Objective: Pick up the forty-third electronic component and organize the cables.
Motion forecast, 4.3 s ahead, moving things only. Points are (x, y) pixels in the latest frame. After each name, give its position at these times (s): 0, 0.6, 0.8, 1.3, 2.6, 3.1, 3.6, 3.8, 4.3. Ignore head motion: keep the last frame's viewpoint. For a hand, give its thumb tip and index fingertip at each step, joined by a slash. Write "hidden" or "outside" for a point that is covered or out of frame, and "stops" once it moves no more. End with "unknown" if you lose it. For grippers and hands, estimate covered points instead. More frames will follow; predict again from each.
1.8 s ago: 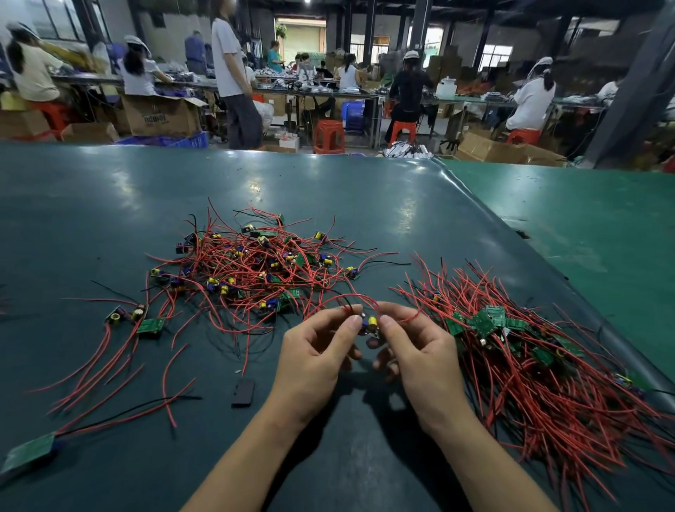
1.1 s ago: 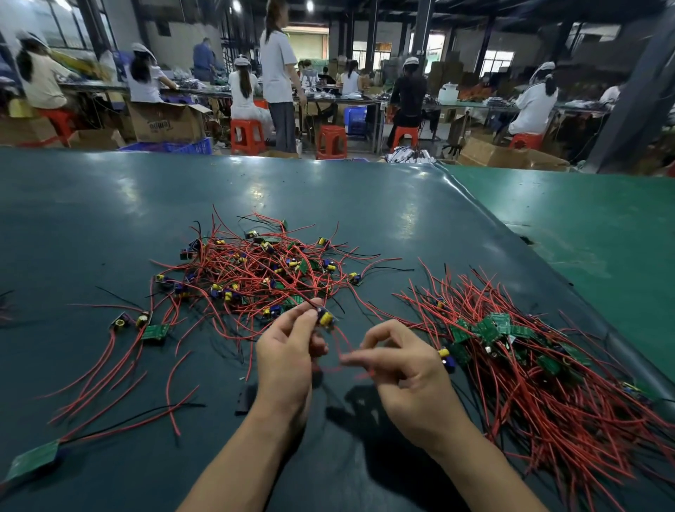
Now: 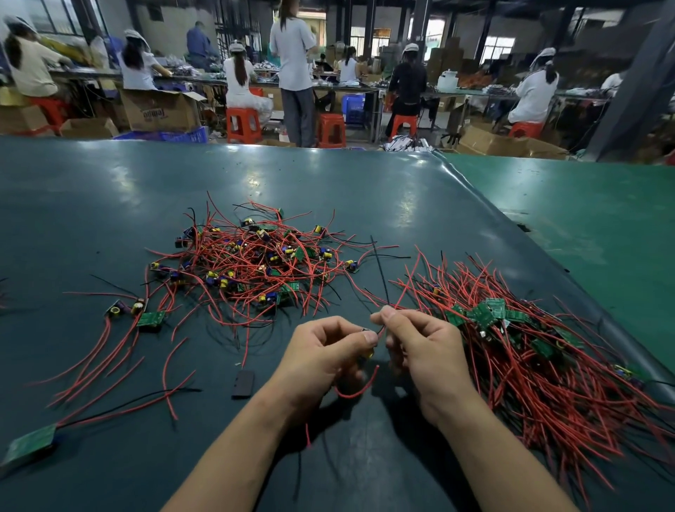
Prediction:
small circuit board with red and black wires: (365, 356) (350, 389) (343, 393) (347, 366) (337, 370) (331, 303) (371, 325) (376, 327) (358, 323)
left hand: (381, 339)/(371, 347) (369, 379)/(350, 377) (361, 379)/(349, 378) (378, 342)/(374, 356) (361, 351)/(363, 369) (321, 309)/(323, 298) (375, 339)/(366, 324) (374, 338)/(364, 315) (373, 338)/(367, 319)
right hand: (382, 308)/(371, 317) (398, 302)/(391, 313) (398, 301)/(388, 308) (374, 317)/(368, 317) (413, 292)/(416, 320) (339, 343)/(333, 335) (375, 307)/(372, 314) (384, 305)/(367, 313) (425, 284)/(399, 320)

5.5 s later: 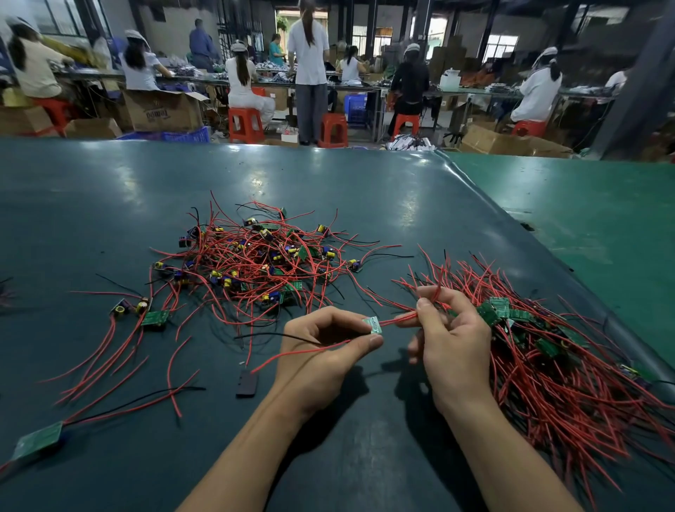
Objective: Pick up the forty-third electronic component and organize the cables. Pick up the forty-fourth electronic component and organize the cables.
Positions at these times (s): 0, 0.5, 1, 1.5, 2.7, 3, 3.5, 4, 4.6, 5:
small circuit board with red and black wires: (373, 326) (364, 321) (362, 315) (374, 329) (344, 321) (348, 337) (500, 306) stops
small circuit board with red and black wires: (270, 297) (270, 297) (270, 297) (270, 297) (270, 297) (270, 297) (283, 308) (295, 318) (376, 321) (373, 301)
left hand: (380, 342)/(371, 335) (372, 335)/(362, 329) (368, 329)/(356, 321) (380, 348)/(370, 337) (352, 290)/(340, 314) (360, 295)/(329, 332) (301, 310)/(283, 294) (306, 311)/(280, 297) (372, 329)/(368, 303) (345, 318)/(350, 309)
right hand: (421, 300)/(419, 296) (452, 290)/(457, 288) (366, 314)/(360, 313) (376, 311)/(366, 313) (327, 346)/(334, 309) (326, 350)/(336, 328) (496, 284)/(453, 300) (461, 283)/(407, 310) (391, 292)/(355, 318) (386, 304)/(382, 299)

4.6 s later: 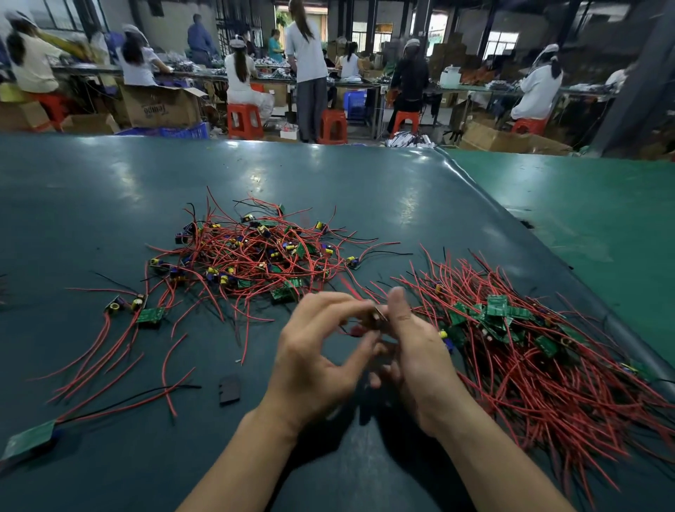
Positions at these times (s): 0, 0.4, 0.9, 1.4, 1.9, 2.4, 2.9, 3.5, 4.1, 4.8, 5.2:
small circuit board with red and black wires: (374, 320) (371, 299) (345, 311) (360, 360) (372, 383) (366, 375) (359, 368) (363, 374) (361, 367) (367, 376) (366, 366)
left hand: (370, 328)/(366, 301) (343, 316)/(348, 307) (334, 295)/(341, 299) (372, 333)/(375, 342) (394, 352)/(389, 362) (395, 350)/(385, 358) (386, 344)/(377, 349) (384, 349)/(380, 358) (380, 341)/(375, 349) (386, 347)/(391, 358) (378, 335)/(382, 346)
right hand: (389, 290)/(353, 316) (384, 302)/(381, 297) (372, 322)/(363, 315) (382, 305)/(373, 309) (412, 286)/(397, 316) (445, 274)/(424, 289) (442, 275)/(423, 283) (434, 285)/(420, 284) (398, 298)/(390, 300) (435, 279)/(417, 284) (447, 270)/(419, 278)

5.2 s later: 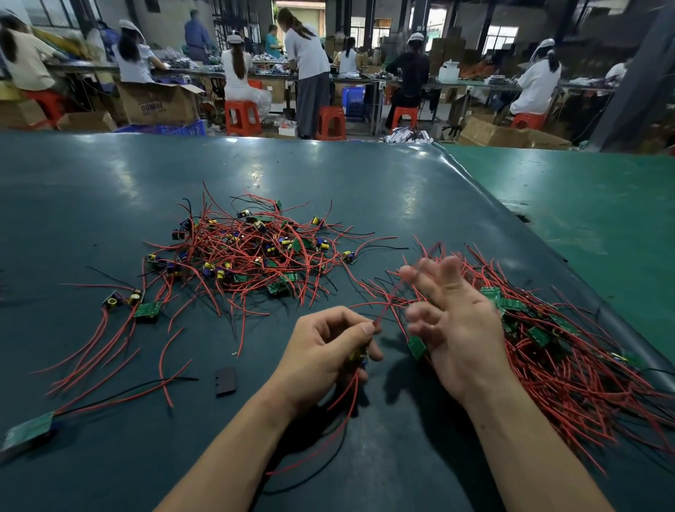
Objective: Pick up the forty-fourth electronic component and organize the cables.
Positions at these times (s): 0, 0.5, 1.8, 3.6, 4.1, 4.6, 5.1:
small circuit board with red and black wires: (359, 357) (366, 366) (374, 372) (375, 309) (379, 317) (341, 294) (346, 318)
left hand: (371, 327)/(375, 337) (381, 332)/(378, 348) (385, 335)/(385, 349) (376, 317)/(373, 306) (380, 328)/(379, 322) (348, 305)/(339, 293) (341, 287)/(335, 316)
right hand: (438, 261)/(411, 270) (397, 283)/(382, 304) (410, 278)/(392, 290) (388, 286)/(381, 305) (437, 270)/(439, 266) (447, 265)/(469, 255) (332, 329)/(338, 306)

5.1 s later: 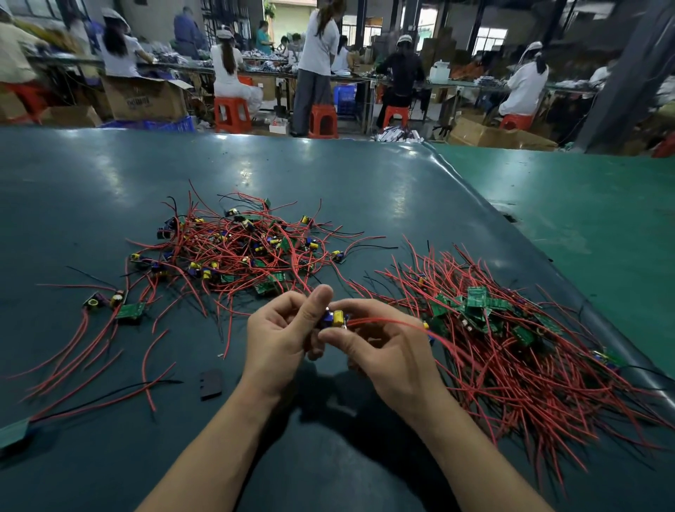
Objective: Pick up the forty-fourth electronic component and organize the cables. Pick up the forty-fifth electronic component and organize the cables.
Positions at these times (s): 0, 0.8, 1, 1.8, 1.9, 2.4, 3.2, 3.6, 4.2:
small circuit board with red and black wires: (277, 277) (277, 277) (277, 277) (284, 282) (284, 287) (277, 298) (345, 293) (352, 311) (353, 314)
left hand: (329, 288)/(323, 316) (305, 312)/(284, 283) (305, 312)/(296, 303) (296, 308)/(296, 295) (285, 307)/(288, 297) (276, 305)/(277, 277) (341, 299)/(333, 281) (347, 318)/(351, 289) (350, 313)/(349, 306)
right hand: (319, 330)/(325, 307) (434, 270)/(402, 283) (421, 271)/(396, 288) (404, 280)/(380, 294) (406, 280)/(383, 294) (403, 287)/(381, 294) (346, 297)/(324, 314) (362, 297)/(359, 295) (357, 300)/(361, 299)

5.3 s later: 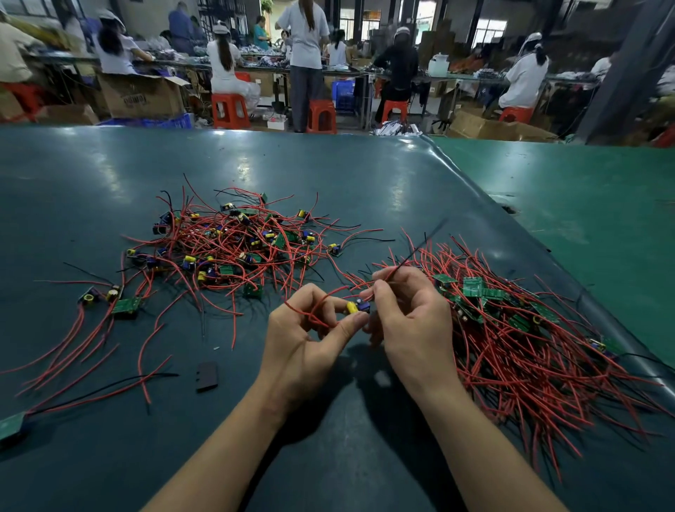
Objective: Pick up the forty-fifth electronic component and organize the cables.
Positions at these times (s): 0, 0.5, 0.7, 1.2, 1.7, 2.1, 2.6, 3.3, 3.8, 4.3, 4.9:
small circuit board with red and black wires: (359, 307) (359, 307) (362, 312) (370, 325) (367, 323) (366, 318) (371, 321) (367, 322) (357, 317) (317, 280) (336, 317)
left hand: (363, 316)/(329, 324) (363, 316)/(330, 328) (366, 319)/(332, 332) (378, 332)/(345, 339) (375, 329)/(341, 339) (370, 324)/(341, 334) (375, 326)/(343, 336) (369, 329)/(336, 341) (359, 324)/(329, 338) (321, 285)/(310, 270) (337, 296)/(349, 304)
right hand: (377, 282)/(374, 282) (394, 275)/(394, 258) (399, 273)/(404, 260) (396, 290)/(388, 275) (404, 264)/(383, 271) (382, 273)/(370, 285) (437, 262)/(412, 274) (432, 264)/(424, 249) (434, 263)/(436, 236) (404, 280)/(400, 265) (347, 289)/(331, 317)

